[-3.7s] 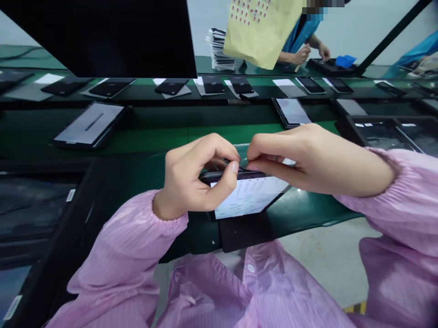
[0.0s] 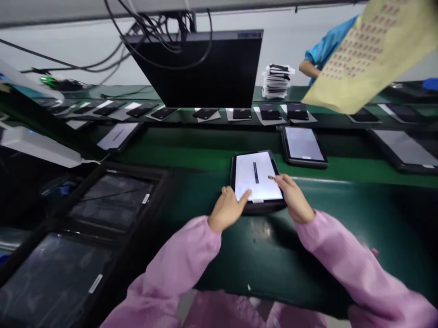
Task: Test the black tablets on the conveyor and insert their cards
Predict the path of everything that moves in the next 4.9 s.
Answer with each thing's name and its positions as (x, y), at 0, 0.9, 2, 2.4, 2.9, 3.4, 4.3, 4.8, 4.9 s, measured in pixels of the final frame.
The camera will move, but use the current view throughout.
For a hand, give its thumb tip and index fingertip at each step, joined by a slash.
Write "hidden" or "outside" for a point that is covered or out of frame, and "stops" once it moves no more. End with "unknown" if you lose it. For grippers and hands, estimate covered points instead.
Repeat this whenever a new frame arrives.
black tablet: (256, 179) (307, 269) (343, 249) (363, 273) (403, 310) (414, 310) (398, 303) (405, 313) (408, 318)
small memory card with orange tab: (272, 178) (312, 241) (338, 245) hidden hidden hidden (321, 277) (337, 291) (337, 291)
left hand: (248, 194)/(240, 194) (256, 223)/(243, 206) (260, 195)/(264, 181) (277, 233)/(275, 194) (343, 231)/(349, 233) (341, 257)/(381, 272) (350, 253)/(372, 270) (359, 257)/(367, 274) (362, 258)/(372, 275)
right hand: (277, 174)/(272, 181) (321, 244)/(315, 248) (346, 248)/(338, 248) (327, 251)/(320, 252) (326, 260)/(320, 264) (333, 276)/(326, 280) (327, 278)/(325, 287) (352, 299)/(348, 304) (353, 298)/(349, 305)

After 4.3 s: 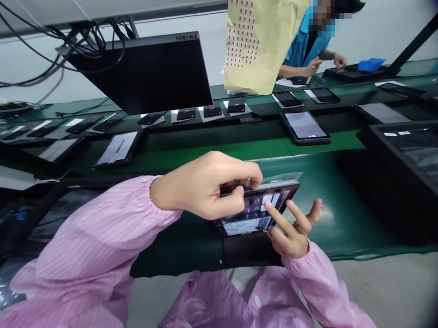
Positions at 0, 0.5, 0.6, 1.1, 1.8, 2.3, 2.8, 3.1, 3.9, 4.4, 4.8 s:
black tablet: (255, 210) (252, 213) (251, 214) (236, 223) (227, 231) (193, 220) (198, 216) (197, 213) (197, 196) (226, 202) (231, 203)
small memory card with orange tab: (264, 231) (264, 232) (264, 232) (295, 235) (288, 194) (232, 193) hidden hidden hidden (232, 182) (233, 179)
left hand: (236, 189)/(252, 198) (242, 191)/(248, 202) (246, 192)/(250, 201) (237, 190)/(243, 202) (253, 190)/(244, 194) (229, 186)/(222, 190) (228, 191)/(213, 200) (211, 180)/(206, 197) (204, 172)/(203, 191) (201, 164)/(211, 178) (204, 166)/(206, 181)
right hand: (266, 229)/(269, 238) (268, 233)/(275, 241) (269, 232)/(275, 242) (307, 241)/(302, 249) (291, 196)/(282, 199) (231, 190)/(243, 195) (238, 184)/(247, 199) (236, 187)/(238, 198) (224, 179)/(233, 192) (291, 117)/(283, 151) (281, 126)/(268, 151)

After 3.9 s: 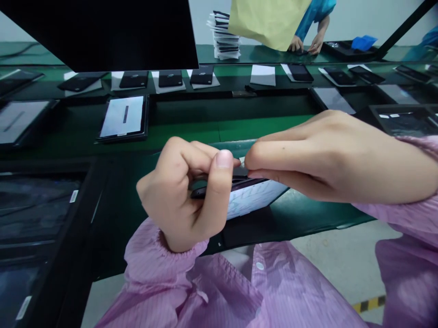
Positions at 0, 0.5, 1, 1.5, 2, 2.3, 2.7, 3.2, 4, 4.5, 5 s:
black tablet: (246, 195) (246, 191) (248, 190) (246, 191) (240, 188) (244, 199) (247, 117) (303, 103) stops
black tablet: (124, 118) (124, 118) (124, 118) (124, 118) (124, 118) (124, 118) (124, 118) (127, 54) (237, 204) (237, 204) (235, 182)
small memory card with orange tab: hidden (233, 164) (232, 160) (229, 162) (272, 179) (270, 208) (261, 124) (188, 115) (255, 214) (253, 193) (270, 196)
left hand: (220, 150)/(219, 178) (214, 137)/(225, 160) (218, 142)/(220, 164) (219, 140)/(220, 161) unknown
right hand: (256, 160)/(256, 178) (319, 82)/(295, 128) (294, 98)/(273, 129) (319, 74)/(293, 109) (280, 178)/(276, 183) (277, 204)/(274, 209) (263, 116)/(262, 118) (188, 110)/(190, 110) (259, 209)/(258, 217) (258, 188)/(256, 195) (277, 189)/(272, 193)

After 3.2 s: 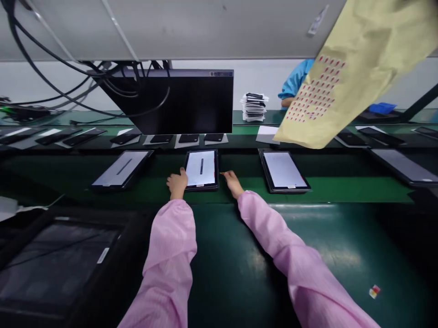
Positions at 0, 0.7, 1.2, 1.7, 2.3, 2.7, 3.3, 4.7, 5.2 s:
black tablet: (202, 169) (271, 305) (281, 324) outside outside outside outside outside hidden
small memory card with orange tab: (221, 173) outside (294, 293) (329, 323) outside outside outside hidden hidden
left hand: (200, 166)/(194, 162) (245, 327)/(234, 307) (227, 262)/(216, 239) (238, 297)/(237, 253) outside outside outside outside outside
right hand: (222, 169)/(223, 168) outside (303, 289)/(297, 295) (337, 311)/(331, 318) outside outside outside outside outside

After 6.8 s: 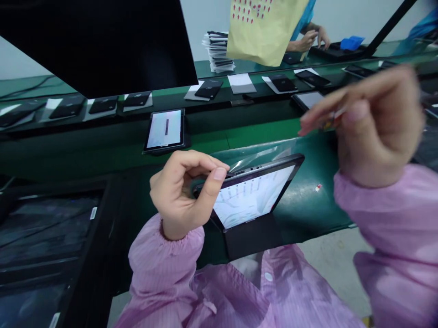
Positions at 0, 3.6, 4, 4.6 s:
black tablet: (248, 193) (275, 104) stops
black tablet: (165, 130) (243, 215) (245, 219) (249, 214)
small memory card with orange tab: (330, 121) (258, 196) (268, 195) (269, 193)
right hand: (341, 110)/(330, 117) (265, 194)/(259, 197) (268, 198)/(263, 200) (276, 189)/(270, 195)

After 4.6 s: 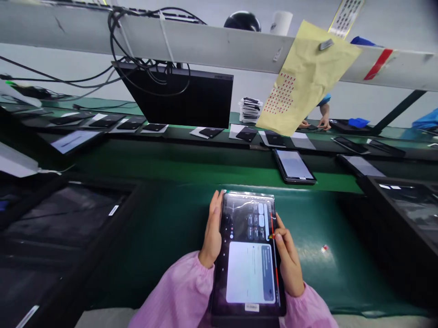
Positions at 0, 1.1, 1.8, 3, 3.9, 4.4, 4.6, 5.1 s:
black tablet: (248, 254) (257, 230) (268, 243) (253, 242) stops
small memory card with orange tab: (271, 237) hidden (350, 236) (259, 210) (257, 209) (257, 208) stops
left hand: (215, 207)/(217, 192) (246, 193)/(254, 193) (287, 224)/(274, 217) (255, 207)/(248, 208) (256, 207)/(247, 208) (257, 205)/(248, 206) (256, 205)/(249, 205) (255, 202)/(248, 203)
right hand: (278, 235)/(272, 240) (276, 245)/(268, 243) (356, 238)/(366, 239) (264, 207)/(266, 214) (263, 209)/(268, 219) (261, 209)/(265, 216) stops

